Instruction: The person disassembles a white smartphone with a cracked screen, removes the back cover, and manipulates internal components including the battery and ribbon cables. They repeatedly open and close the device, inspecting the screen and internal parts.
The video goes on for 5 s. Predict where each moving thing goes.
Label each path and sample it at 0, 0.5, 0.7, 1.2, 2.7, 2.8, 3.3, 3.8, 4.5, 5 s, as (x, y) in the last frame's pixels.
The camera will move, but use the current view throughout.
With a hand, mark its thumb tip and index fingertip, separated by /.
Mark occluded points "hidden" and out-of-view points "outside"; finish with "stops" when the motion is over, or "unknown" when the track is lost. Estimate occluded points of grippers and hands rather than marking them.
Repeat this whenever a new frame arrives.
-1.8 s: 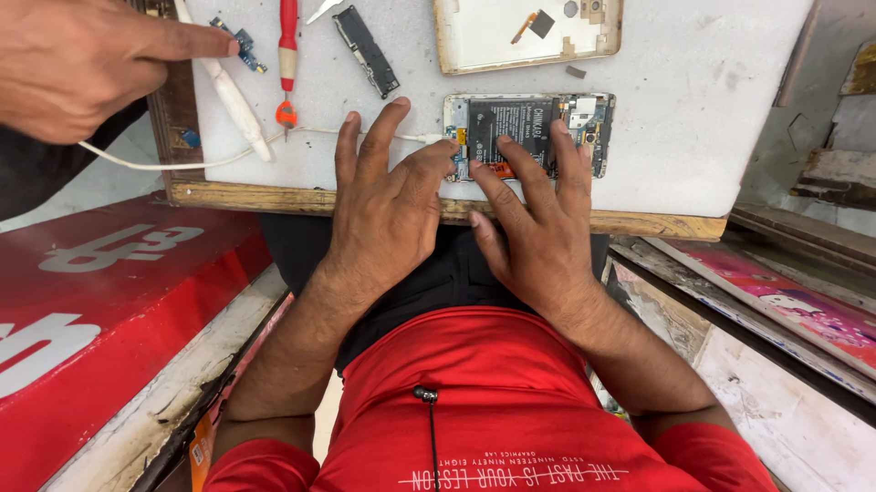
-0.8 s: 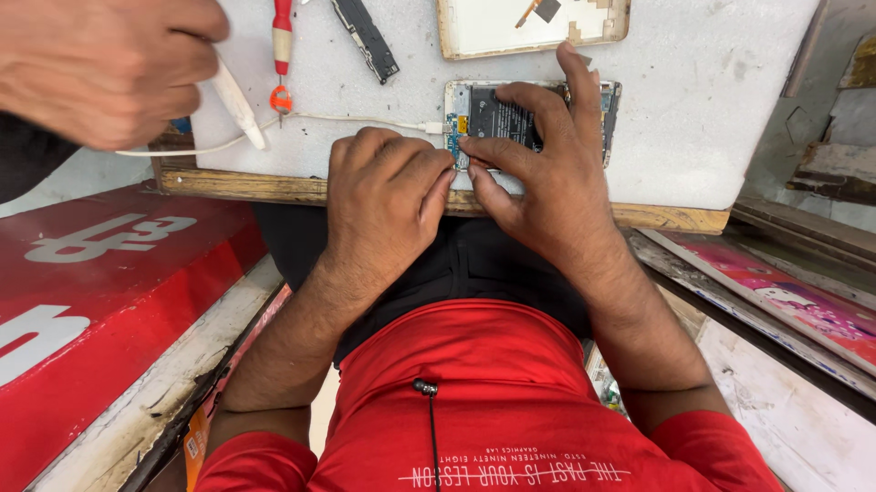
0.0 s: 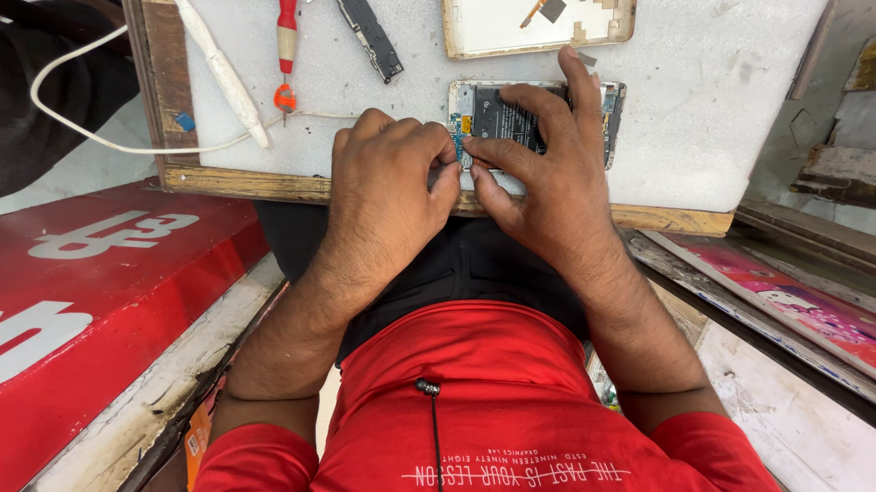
white smartphone with cracked screen: (531, 126) (533, 127) (531, 126) (531, 128) (532, 129) (532, 127) (530, 130) (532, 129) (533, 132) (571, 85)
left hand: (456, 167)/(443, 161) (455, 166)/(442, 161) (455, 166)/(441, 164) (456, 163)/(440, 160) (454, 169)/(440, 162) (450, 168)/(446, 154) (451, 204)/(462, 178) (442, 184)/(457, 151) (465, 195)/(475, 142) (472, 100)/(483, 70)
right hand: (479, 169)/(474, 147) (479, 169)/(474, 146) (478, 171)/(475, 148) (488, 167)/(473, 148) (481, 168)/(473, 147) (485, 169)/(472, 147) (499, 171)/(470, 151) (537, 165)/(500, 148) (576, 189)/(597, 115) (618, 101)/(647, 63)

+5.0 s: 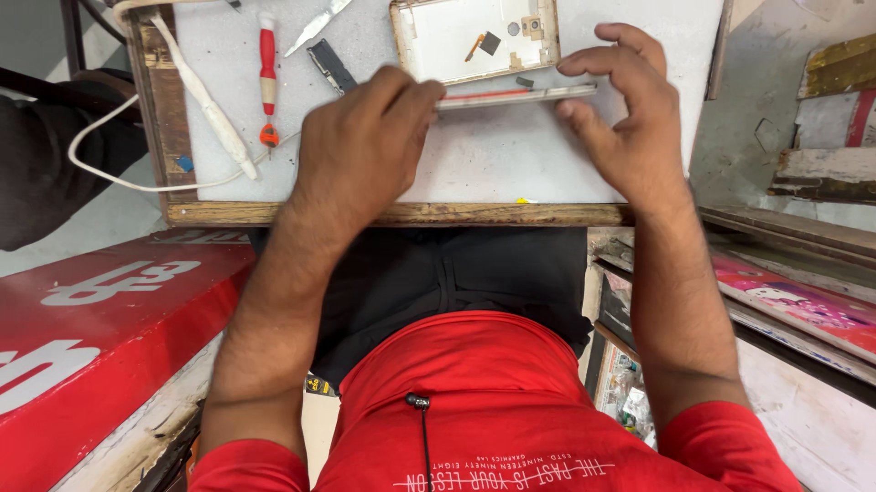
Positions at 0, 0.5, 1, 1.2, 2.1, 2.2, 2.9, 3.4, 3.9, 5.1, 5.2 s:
white smartphone with cracked screen: (509, 97) (497, 76) (497, 76) (497, 76) (504, 77) (504, 78) (502, 77) (507, 75) (483, 96) (490, 106) (490, 105)
left hand: (428, 116)/(432, 91) (431, 78)/(427, 46) (433, 80)/(424, 49) (431, 83)/(422, 49) (436, 87)/(426, 52) (436, 87)/(426, 53) (434, 87)/(426, 52) (422, 93)/(434, 68) (418, 156)/(436, 113) (432, 175)/(428, 129) (431, 175)/(427, 127)
right hand: (552, 107)/(573, 75) (559, 71)/(581, 30) (562, 64)/(581, 48) (560, 66)/(578, 50) (564, 66)/(583, 55) (564, 66)/(582, 57) (565, 67)/(583, 59) (563, 72)/(578, 60) (522, 164)/(517, 119) (439, 202)/(440, 144) (440, 202)/(439, 145)

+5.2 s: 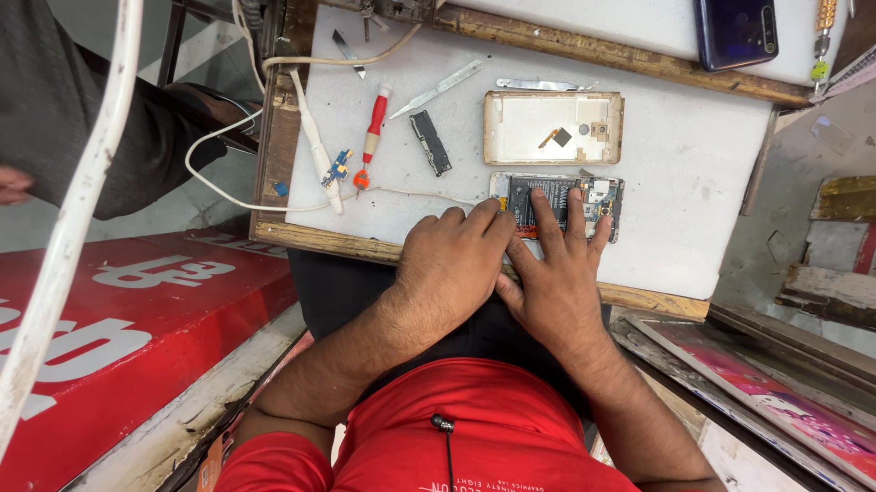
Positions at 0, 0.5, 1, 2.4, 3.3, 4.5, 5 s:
small blue circuit board: (337, 167) (337, 167) (337, 167) (337, 167) (337, 167) (343, 172) (342, 128)
left hand: (495, 256)/(501, 217) (493, 261)/(496, 223) (493, 257)/(499, 221) (498, 249)/(503, 222) (493, 242)/(511, 190) (338, 192)/(324, 169) (328, 162)/(318, 133)

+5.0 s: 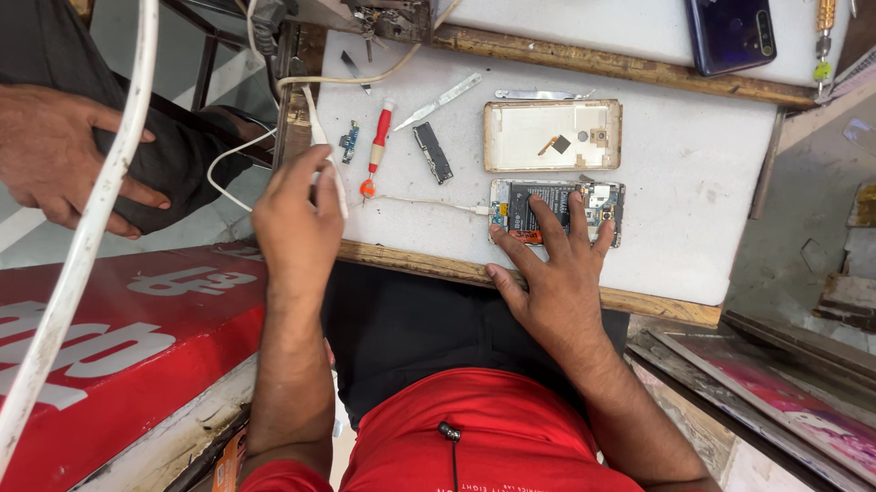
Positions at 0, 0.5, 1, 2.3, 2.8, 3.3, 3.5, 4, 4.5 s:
left hand: (338, 172)/(328, 145) (311, 160)/(299, 123) (357, 204)/(361, 161) (481, 257)/(497, 218) (479, 258)/(494, 220) (339, 185)/(318, 154) (325, 176)/(300, 140) (348, 199)/(351, 164) (455, 237)/(460, 209)

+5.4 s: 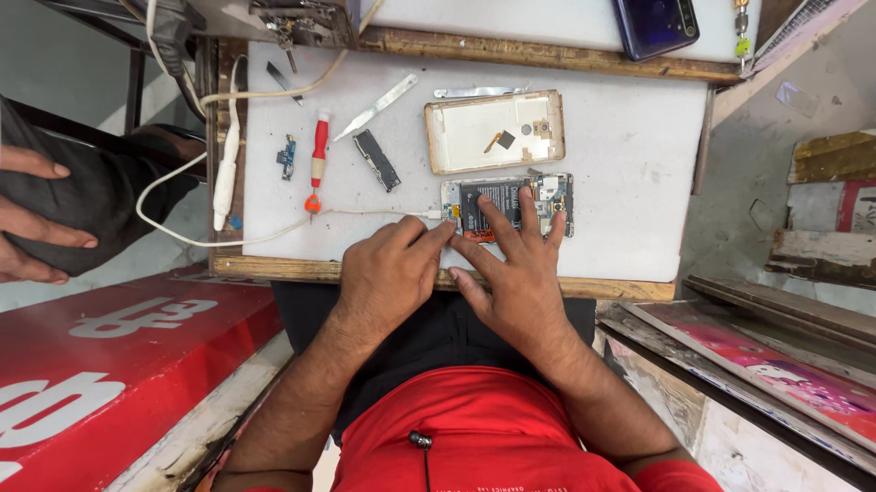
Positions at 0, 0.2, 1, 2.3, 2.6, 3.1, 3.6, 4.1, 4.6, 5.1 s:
left hand: (437, 253)/(450, 226) (439, 253)/(451, 227) (433, 250)/(446, 221) (449, 270)/(457, 217) (450, 272)/(456, 216) (450, 256)/(455, 216) (450, 254)/(454, 217) (449, 255)/(454, 213) stops

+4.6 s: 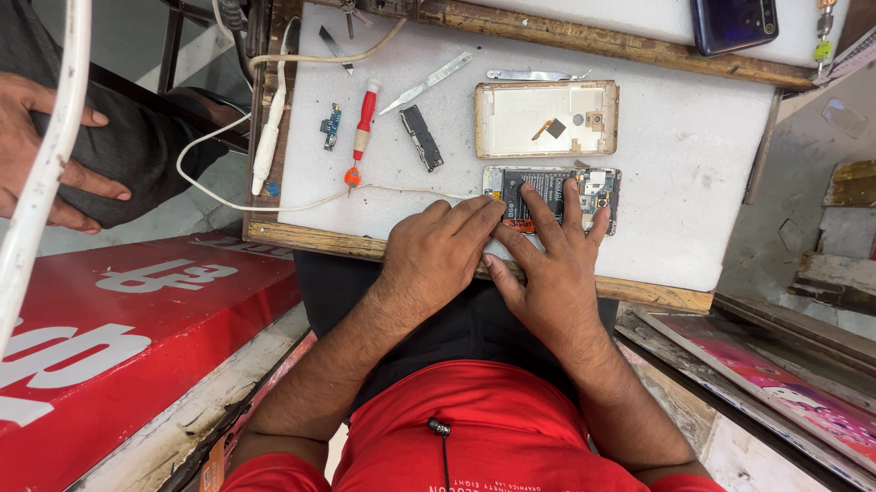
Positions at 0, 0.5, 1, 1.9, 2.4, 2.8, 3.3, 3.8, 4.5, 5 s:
white smartphone with cracked screen: (552, 200) (549, 202) (551, 198) (551, 199) (551, 199) (552, 202) (560, 204) (570, 159) (582, 163) (576, 106)
left hand: (488, 238)/(496, 200) (481, 239)/(489, 212) (397, 250)/(409, 162) (329, 174)/(320, 132) (479, 248)/(499, 210) (495, 252)/(502, 208) (502, 241)/(518, 210) (505, 156)/(518, 133) (515, 172)/(526, 149) (507, 150)/(514, 139)
right hand: (489, 263)/(494, 230) (494, 266)/(498, 232) (488, 256)/(489, 222) (487, 259)/(487, 227) (490, 261)/(494, 229) (593, 244)/(607, 201) (595, 243)/(614, 187) (620, 157)/(632, 131) (628, 167)/(646, 132) (609, 167)/(587, 151)

